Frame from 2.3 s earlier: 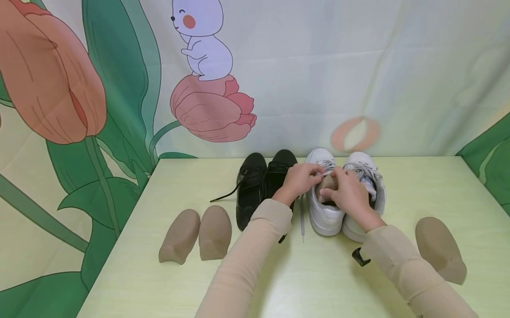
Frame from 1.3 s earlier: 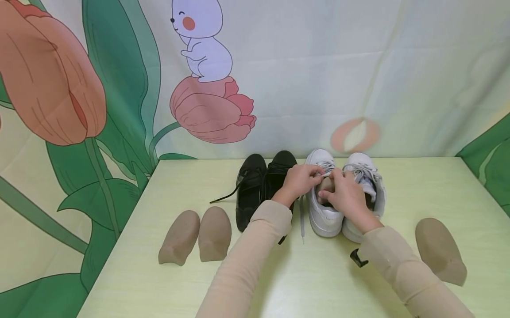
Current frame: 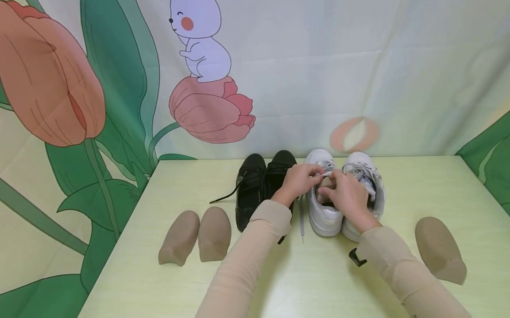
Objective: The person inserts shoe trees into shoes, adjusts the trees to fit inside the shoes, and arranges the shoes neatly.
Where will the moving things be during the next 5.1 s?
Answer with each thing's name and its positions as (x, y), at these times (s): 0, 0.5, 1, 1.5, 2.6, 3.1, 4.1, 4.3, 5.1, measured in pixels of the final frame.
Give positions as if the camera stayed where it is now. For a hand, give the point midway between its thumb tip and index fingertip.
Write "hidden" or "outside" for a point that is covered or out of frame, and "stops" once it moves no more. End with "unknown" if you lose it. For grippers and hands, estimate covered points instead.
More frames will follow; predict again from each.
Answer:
right hand: (312, 181) (313, 181) (315, 183) (312, 187) (308, 185) (308, 186) (331, 184) (334, 186) (350, 190)

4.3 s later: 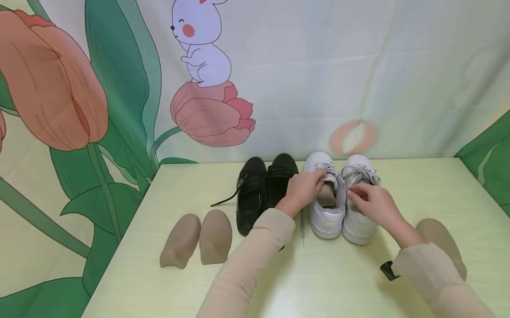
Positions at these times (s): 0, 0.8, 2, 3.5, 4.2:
left hand: (311, 176) (310, 181) (312, 178) (323, 181) (335, 181)
right hand: (333, 188) (349, 192) (374, 195) (398, 219) (406, 228)

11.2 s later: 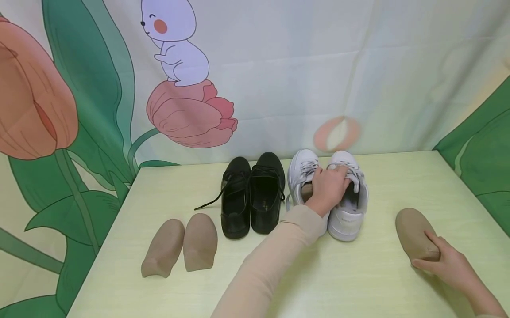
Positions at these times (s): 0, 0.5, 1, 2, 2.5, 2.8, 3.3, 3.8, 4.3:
tan shoe tree: (418, 237) (418, 237) (417, 237) (418, 237) (421, 235) (420, 233) (417, 227) (412, 224) (404, 217)

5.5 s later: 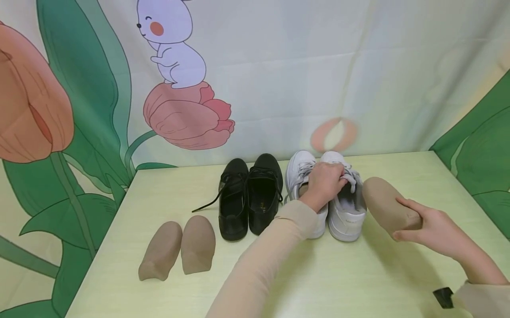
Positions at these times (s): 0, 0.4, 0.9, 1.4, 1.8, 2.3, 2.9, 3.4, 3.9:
tan shoe tree: (390, 208) (386, 207) (381, 208) (374, 206) (369, 205) (366, 207) (363, 207) stops
right hand: (373, 207) (370, 206) (365, 206) (359, 204) (356, 204) (352, 205) (350, 203) stops

